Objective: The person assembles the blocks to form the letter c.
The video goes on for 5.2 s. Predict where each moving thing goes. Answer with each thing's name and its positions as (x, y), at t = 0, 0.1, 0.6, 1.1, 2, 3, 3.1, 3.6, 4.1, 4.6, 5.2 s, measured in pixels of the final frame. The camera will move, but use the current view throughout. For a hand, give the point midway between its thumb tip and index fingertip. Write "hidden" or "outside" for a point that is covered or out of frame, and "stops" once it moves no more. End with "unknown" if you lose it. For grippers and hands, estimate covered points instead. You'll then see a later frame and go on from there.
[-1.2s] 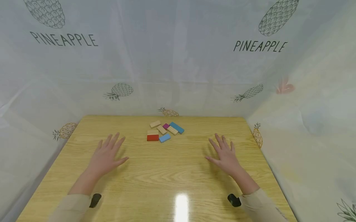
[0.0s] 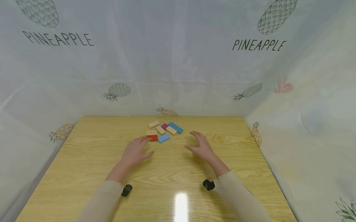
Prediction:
long teal-blue block: (176, 128) (176, 128) (176, 128) (176, 128) (176, 127) (181, 136) (181, 137) (181, 146) (176, 152) (169, 159) (162, 162)
left hand: (151, 147) (154, 147) (162, 144) (165, 142) (165, 140) (166, 145) (166, 146) (166, 153) (164, 157) (161, 158) (154, 158)
right hand: (189, 140) (187, 139) (182, 137) (181, 134) (180, 132) (185, 142) (186, 143) (183, 154) (177, 161) (168, 169) (160, 174)

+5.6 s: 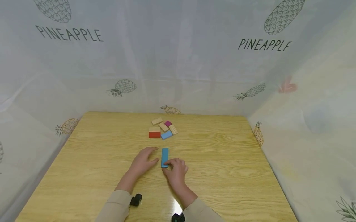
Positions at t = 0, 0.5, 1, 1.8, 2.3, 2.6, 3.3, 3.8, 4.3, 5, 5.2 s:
light blue block: (166, 135) (166, 135) (166, 135) (166, 135) (166, 135) (166, 135) (166, 136) (167, 136) (167, 139) (165, 142) (165, 142)
right hand: (162, 169) (165, 167) (174, 161) (175, 149) (169, 140) (167, 139) (166, 137) (166, 137) (166, 140) (166, 144) (165, 144)

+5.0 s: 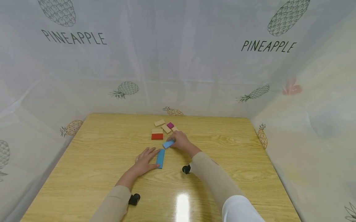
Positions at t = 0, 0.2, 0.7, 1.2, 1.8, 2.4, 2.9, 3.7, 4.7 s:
red block: (157, 136) (157, 136) (157, 136) (157, 136) (157, 136) (157, 137) (157, 137) (165, 137) (175, 151)
right hand: (168, 146) (168, 146) (167, 146) (167, 146) (161, 140) (159, 139) (159, 139) (167, 139) (177, 155)

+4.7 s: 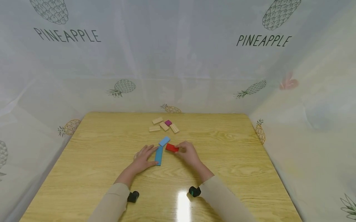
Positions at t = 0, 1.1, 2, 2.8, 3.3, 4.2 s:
red block: (172, 148) (167, 167) (164, 172) stops
right hand: (175, 152) (170, 172) (165, 179) (163, 180) (162, 180) (171, 145)

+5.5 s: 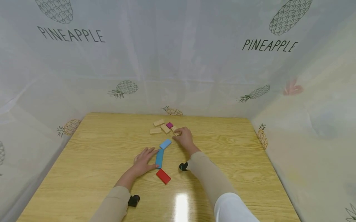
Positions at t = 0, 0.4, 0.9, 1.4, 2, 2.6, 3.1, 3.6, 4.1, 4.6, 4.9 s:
plain wooden block: (175, 130) (175, 131) (176, 131) (177, 134) (177, 136) (177, 138) (178, 140) (177, 140) (177, 139) (174, 140) (174, 140)
right hand: (174, 136) (174, 135) (177, 135) (179, 136) (179, 138) (179, 141) (179, 141) (178, 142) (179, 142) (175, 136) (170, 134)

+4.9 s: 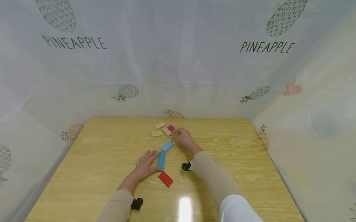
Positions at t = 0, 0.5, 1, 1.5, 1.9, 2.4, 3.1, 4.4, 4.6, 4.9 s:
plain wooden block: (167, 131) (167, 131) (167, 131) (167, 131) (168, 131) (172, 132) (174, 139) (177, 158) (178, 161) (178, 167)
right hand: (171, 136) (167, 136) (167, 136) (168, 135) (170, 135) (173, 136) (177, 143) (181, 163) (181, 167) (182, 173)

